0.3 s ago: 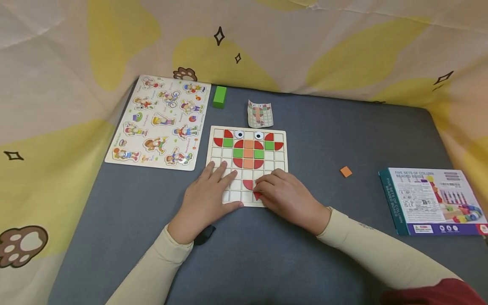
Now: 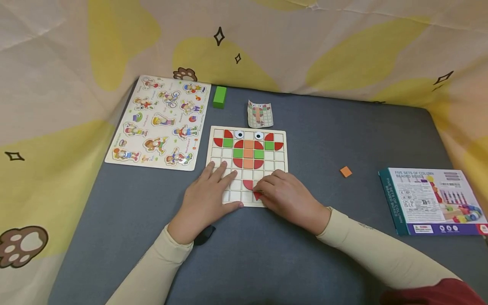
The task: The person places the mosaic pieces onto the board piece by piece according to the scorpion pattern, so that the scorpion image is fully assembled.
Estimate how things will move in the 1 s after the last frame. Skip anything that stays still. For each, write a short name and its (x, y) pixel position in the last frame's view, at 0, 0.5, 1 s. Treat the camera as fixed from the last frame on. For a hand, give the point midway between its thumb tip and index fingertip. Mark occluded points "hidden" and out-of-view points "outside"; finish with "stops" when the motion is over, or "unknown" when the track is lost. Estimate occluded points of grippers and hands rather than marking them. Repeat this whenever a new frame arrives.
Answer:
right hand: (254, 195) (328, 167) unknown

